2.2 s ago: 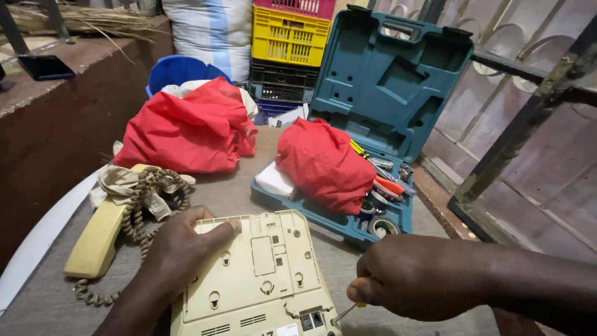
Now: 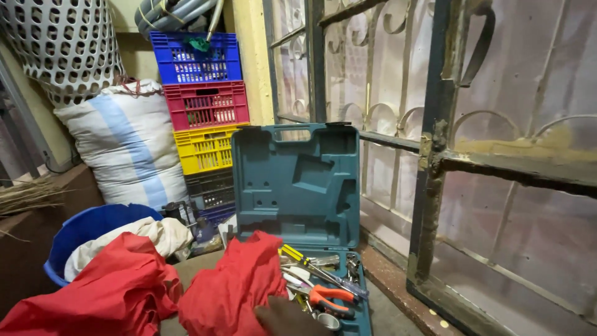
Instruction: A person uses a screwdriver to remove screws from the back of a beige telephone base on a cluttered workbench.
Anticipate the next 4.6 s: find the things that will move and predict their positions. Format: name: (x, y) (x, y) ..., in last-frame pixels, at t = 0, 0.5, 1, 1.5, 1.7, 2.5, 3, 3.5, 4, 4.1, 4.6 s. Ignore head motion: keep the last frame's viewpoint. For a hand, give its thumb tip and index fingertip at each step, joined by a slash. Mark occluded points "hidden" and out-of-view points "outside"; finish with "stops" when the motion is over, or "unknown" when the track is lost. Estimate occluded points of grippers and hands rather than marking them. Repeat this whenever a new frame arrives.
clear-handled tester screwdriver: hidden hidden (355, 218) outside outside outside outside outside outside outside outside
right hand: (266, 319)/(263, 319) (327, 259)/(329, 262) (356, 226)/(353, 217) outside outside outside outside outside outside outside outside

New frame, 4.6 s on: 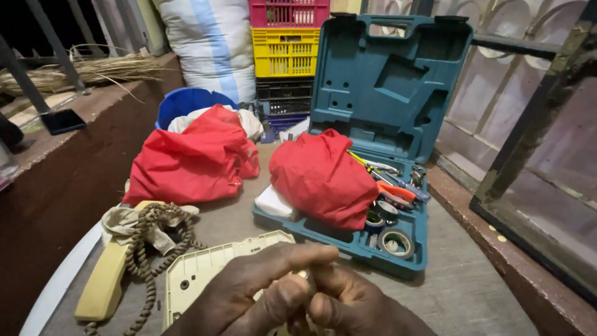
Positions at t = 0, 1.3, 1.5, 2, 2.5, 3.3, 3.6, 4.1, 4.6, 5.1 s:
clear-handled tester screwdriver: (303, 289) (320, 271) (326, 282) (327, 279) (322, 276) (305, 274) (318, 282) (289, 293) (268, 287) (286, 285)
left hand: (299, 281)/(332, 252) (366, 271)/(312, 271) (340, 277)/(355, 244) (346, 278)/(348, 246) (351, 271)/(341, 233) (358, 278)/(299, 271) (333, 280)/(334, 241) (295, 241)/(258, 270) (268, 231)/(235, 262) (293, 237)/(256, 262)
right hand: (314, 299)/(266, 269) (310, 319)/(308, 305) (314, 316)/(293, 289) (322, 319)/(329, 307) (323, 311)/(303, 265) (310, 326)/(297, 304) (320, 315)/(324, 301) (339, 322)/(330, 327) outside (329, 301)/(320, 308)

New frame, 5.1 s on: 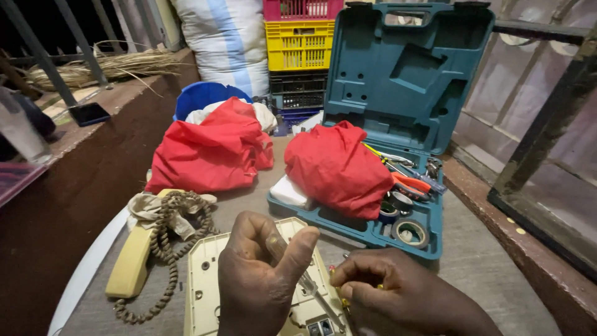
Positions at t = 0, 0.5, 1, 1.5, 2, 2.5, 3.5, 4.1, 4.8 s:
clear-handled tester screwdriver: (302, 277) (312, 274) (317, 270) (318, 266) (362, 252) outside (442, 330) stops
left hand: (309, 230)/(273, 254) (317, 241)/(301, 237) (312, 242)/(310, 216) (348, 260)/(305, 272) (328, 305)/(331, 299) outside outside/(329, 318) (346, 330)/(327, 321) (329, 327)/(327, 312)
right hand: (345, 295)/(336, 301) (327, 315)/(329, 313) (325, 314)/(329, 310) (323, 323)/(328, 305) (351, 285)/(343, 282) outside/(403, 333) (390, 321)/(397, 321) (393, 315)/(398, 317) (389, 317)/(397, 324)

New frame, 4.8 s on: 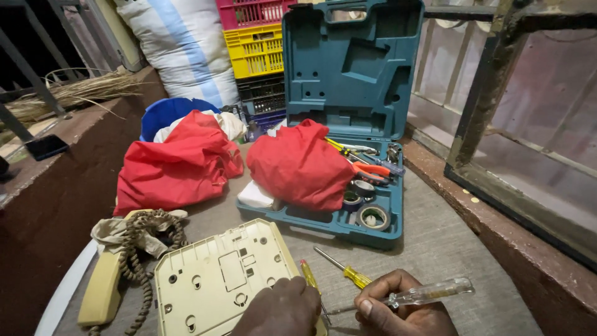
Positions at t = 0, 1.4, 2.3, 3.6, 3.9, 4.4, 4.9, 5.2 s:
clear-handled tester screwdriver: (406, 298) (399, 301) (419, 295) outside outside outside outside outside
left hand: (310, 318)/(308, 305) (314, 320)/(307, 315) (318, 315)/(319, 311) outside outside outside outside outside
right hand: (359, 298)/(367, 304) (360, 310)/(367, 305) (374, 290)/(382, 296) (249, 303)/(244, 315) (252, 312)/(246, 312) (229, 332)/(246, 318) outside/(249, 321) outside/(207, 306)

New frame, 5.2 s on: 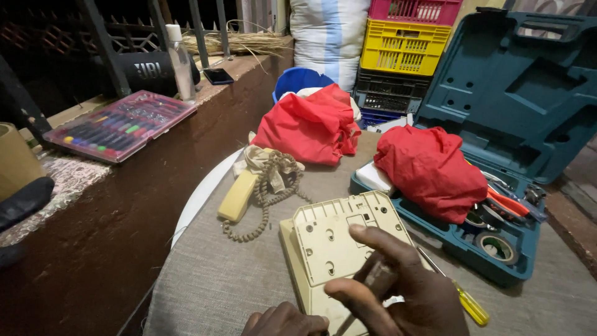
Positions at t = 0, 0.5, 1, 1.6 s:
clear-handled tester screwdriver: (370, 289) (363, 280) (358, 287) (370, 287)
left hand: (316, 334)/(325, 330) (347, 295)/(379, 293) (348, 303)/(343, 308) (370, 307)/(377, 289)
right hand: (330, 286)/(354, 239) (333, 270)/(357, 269) (328, 292)/(350, 284) (372, 238)/(345, 259)

